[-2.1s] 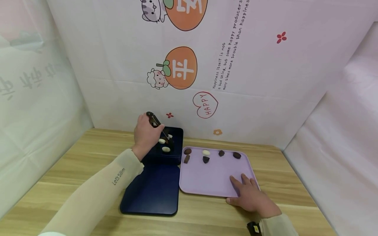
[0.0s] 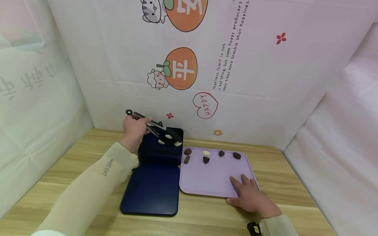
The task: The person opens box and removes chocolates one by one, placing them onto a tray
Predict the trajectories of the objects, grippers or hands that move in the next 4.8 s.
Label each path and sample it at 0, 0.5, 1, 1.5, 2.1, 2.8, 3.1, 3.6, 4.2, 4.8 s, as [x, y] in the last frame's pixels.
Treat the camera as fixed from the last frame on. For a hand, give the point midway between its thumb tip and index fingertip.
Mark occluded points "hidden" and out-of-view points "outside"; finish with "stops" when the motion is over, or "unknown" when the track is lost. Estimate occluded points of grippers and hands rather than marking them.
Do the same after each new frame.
black tongs: [155, 126] [179, 128] [204, 139] [213, 145] [215, 144] [197, 125] [172, 116] [154, 119] [153, 124] [150, 125]
white oval chocolate: [178, 144] [198, 147] [215, 155] [220, 159] [223, 162] stops
left hand: [149, 117] [176, 120] [203, 131] [215, 137] [217, 137] [196, 117] [172, 110] [153, 113] [153, 119] [149, 119]

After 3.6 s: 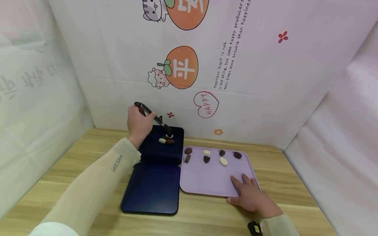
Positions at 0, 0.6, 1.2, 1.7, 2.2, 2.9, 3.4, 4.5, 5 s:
black tongs: [154, 118] [153, 123] [151, 125] [149, 124] [149, 124] [141, 123] [159, 123] [224, 147] [232, 151]
white oval chocolate: [162, 141] [162, 141] [159, 142] [155, 142] [156, 143] [164, 139] [186, 139] [233, 158] [239, 163]
left hand: [154, 112] [153, 118] [150, 118] [148, 117] [148, 117] [136, 116] [155, 115] [223, 142] [234, 148]

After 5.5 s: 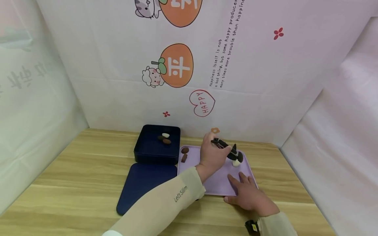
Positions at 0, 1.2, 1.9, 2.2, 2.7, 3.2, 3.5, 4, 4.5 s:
black tongs: [227, 149] [217, 138] [156, 114] [150, 116] [154, 123] [157, 123] [158, 125] [155, 125] [148, 124]
left hand: [230, 144] [217, 130] [153, 104] [148, 110] [154, 119] [159, 119] [159, 118] [156, 117] [149, 117]

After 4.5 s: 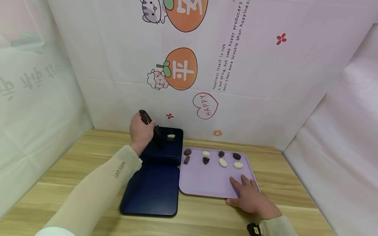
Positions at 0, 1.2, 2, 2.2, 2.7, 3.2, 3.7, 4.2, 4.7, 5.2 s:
black tongs: [152, 125] [171, 125] [188, 153] [190, 154] [189, 154] [192, 154] [189, 153] [176, 130] [160, 121] [161, 123]
left hand: [153, 119] [177, 123] [195, 149] [196, 150] [195, 148] [198, 149] [196, 148] [178, 124] [160, 115] [160, 117]

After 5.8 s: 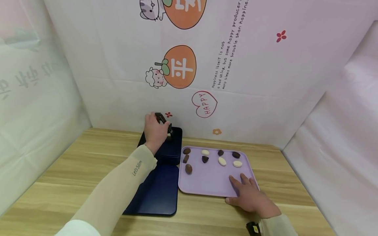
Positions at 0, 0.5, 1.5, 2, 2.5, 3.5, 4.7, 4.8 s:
black tongs: [165, 124] [162, 124] [142, 122] [155, 124] [175, 131] [203, 150] [197, 139] [194, 134]
dark oval chocolate: hidden hidden hidden [181, 139] [198, 150] [206, 167] stops
left hand: [168, 119] [164, 117] [135, 113] [148, 114] [172, 121] [207, 142] [199, 131] [195, 126]

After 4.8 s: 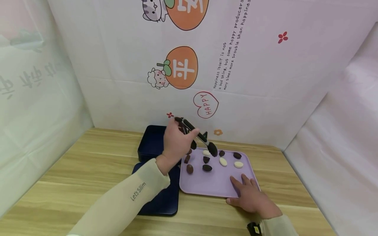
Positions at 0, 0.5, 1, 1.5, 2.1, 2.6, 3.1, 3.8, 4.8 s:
black tongs: [196, 134] [171, 122] [162, 120] [164, 124] [163, 125] [163, 125] [156, 124] [156, 118] [213, 146]
white oval chocolate: [171, 136] [171, 136] [171, 136] [171, 136] [170, 135] [170, 136] [171, 137] [175, 131] [222, 162]
left hand: [196, 126] [171, 114] [161, 117] [166, 121] [167, 121] [166, 121] [155, 118] [154, 111] [215, 137]

